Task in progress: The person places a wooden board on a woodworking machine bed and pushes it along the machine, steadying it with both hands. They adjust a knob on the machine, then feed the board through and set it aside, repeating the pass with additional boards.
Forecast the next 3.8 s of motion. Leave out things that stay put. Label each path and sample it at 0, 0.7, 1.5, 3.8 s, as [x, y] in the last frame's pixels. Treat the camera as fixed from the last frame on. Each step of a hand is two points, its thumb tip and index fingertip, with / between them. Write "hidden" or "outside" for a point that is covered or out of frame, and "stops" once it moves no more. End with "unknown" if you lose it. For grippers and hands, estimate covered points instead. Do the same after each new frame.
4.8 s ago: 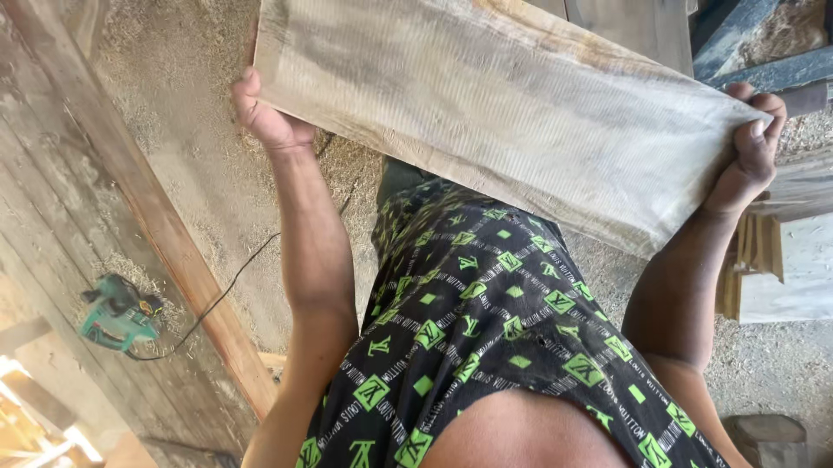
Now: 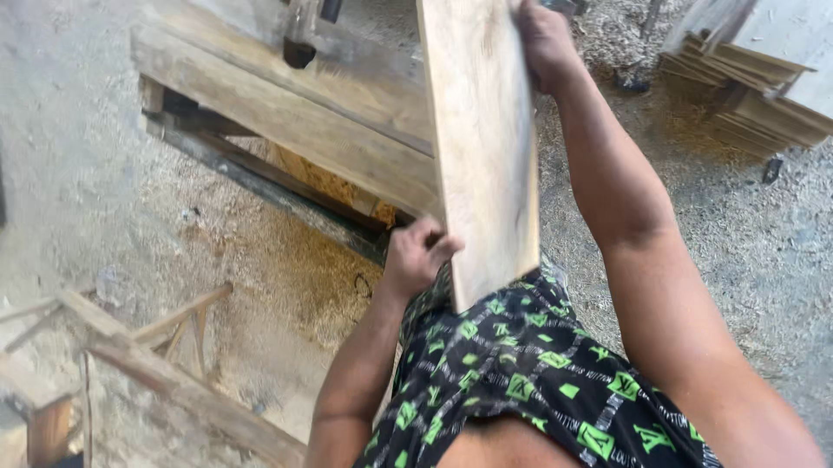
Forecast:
wooden board: [482, 137] [408, 201] [421, 153] [283, 97]
left hand: [460, 248]/[447, 252] [345, 193]/[365, 170] [381, 106]/[350, 98] unknown
right hand: [527, 5]/[530, 22] [482, 204]/[472, 211] [494, 200]/[491, 168] [301, 127]/[305, 93]

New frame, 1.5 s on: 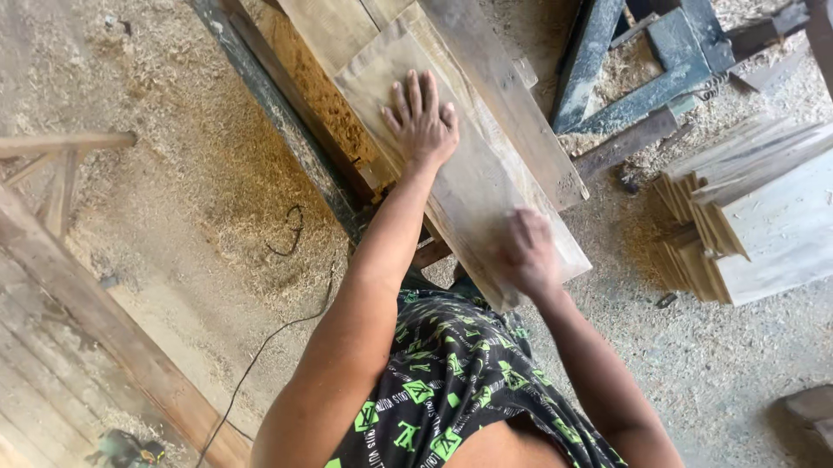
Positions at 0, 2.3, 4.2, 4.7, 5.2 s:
wooden board: [462, 162] outside outside [247, 136] [300, 336]
right hand: [501, 245]/[514, 213] [349, 50]/[372, 11] outside outside outside

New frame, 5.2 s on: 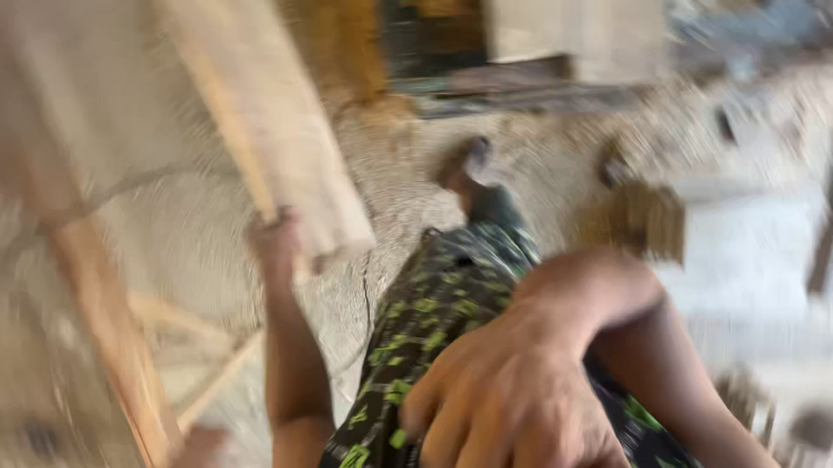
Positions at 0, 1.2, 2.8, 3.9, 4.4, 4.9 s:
wooden board: [260, 110] outside hidden hidden hidden [24, 385]
wooden board: hidden hidden [749, 289] [663, 335] [504, 247] [244, 186]
left hand: [291, 210]/[288, 211] [104, 403]/[119, 400] [633, 273]/[623, 266] [586, 319]/[571, 317] [446, 287]/[447, 290] [322, 147]/[307, 119]
right hand: [582, 463]/[530, 395] [396, 289]/[401, 282] [612, 380]/[602, 367] [591, 353]/[572, 342] [495, 324]/[501, 308] [454, 272]/[458, 259]

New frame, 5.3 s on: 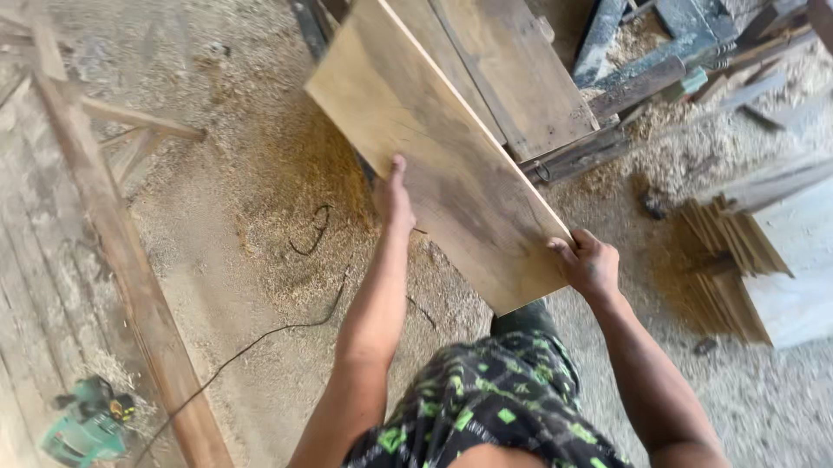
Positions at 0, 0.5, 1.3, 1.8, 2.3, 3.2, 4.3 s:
wooden board: [442, 162] [486, 117] [472, 45] [467, 26] [451, 7] outside outside
left hand: [400, 156]/[391, 162] [488, 74]/[463, 47] [481, 11]/outside [475, 3]/outside outside outside outside
right hand: [548, 237]/[569, 239] [548, 202]/[576, 187] [483, 166]/[507, 130] [483, 161]/[506, 128] [470, 146]/[495, 117] [445, 83]/[472, 54] [416, 47]/[438, 19]

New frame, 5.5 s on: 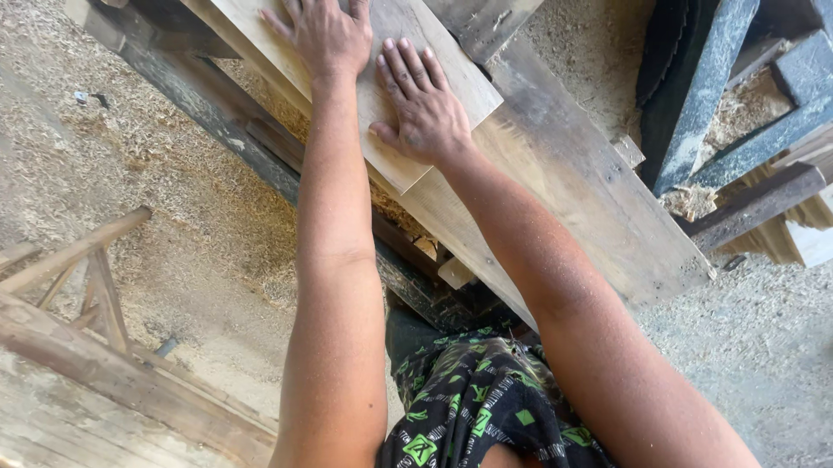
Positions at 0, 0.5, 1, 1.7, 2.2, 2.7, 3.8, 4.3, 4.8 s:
wooden board: [351, 45] [332, 16] outside [223, 160] [427, 429] [519, 256] [530, 246] [503, 252] [460, 286]
right hand: [369, 125]/[382, 56] [346, 98]/[361, 22] [296, 68]/outside [347, 230]/[308, 224] outside/[406, 432] [661, 282]/[665, 274] [591, 292]/[638, 288] unknown

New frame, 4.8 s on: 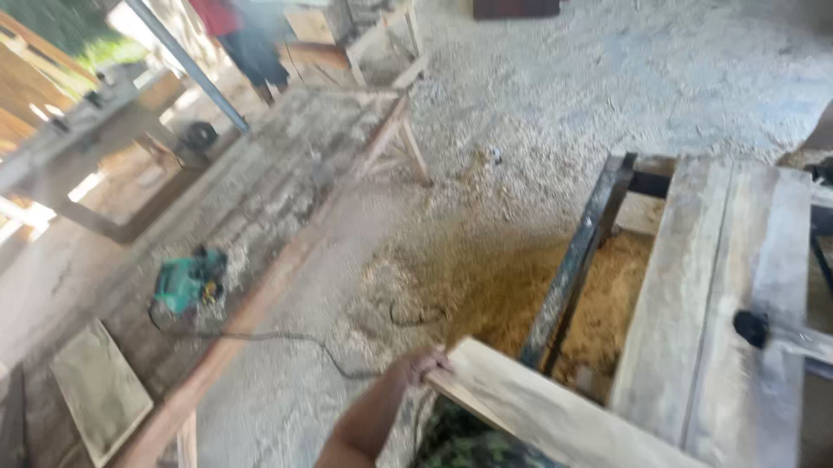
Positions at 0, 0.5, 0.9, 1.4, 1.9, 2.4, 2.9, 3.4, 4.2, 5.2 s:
wooden board: [573, 423] [580, 411] [607, 355] [622, 340] [625, 334] [635, 316] [640, 296] [645, 269] outside [693, 467]
left hand: [459, 349]/[468, 358] [478, 342]/[466, 339] [493, 295]/[482, 306] [505, 283]/[495, 292] [511, 275]/[502, 280] [519, 260]/[508, 267] [531, 243]/[519, 251] [537, 232]/[521, 239] [643, 380]/[652, 346] [755, 410]/[763, 372]
right hand: [611, 438]/[660, 446] [623, 439]/[666, 429] [630, 372]/[688, 366] [645, 349]/[707, 345] [646, 339]/[704, 334] [652, 317]/[710, 311] [659, 294]/[715, 287] [663, 266]/[721, 250] outside outside

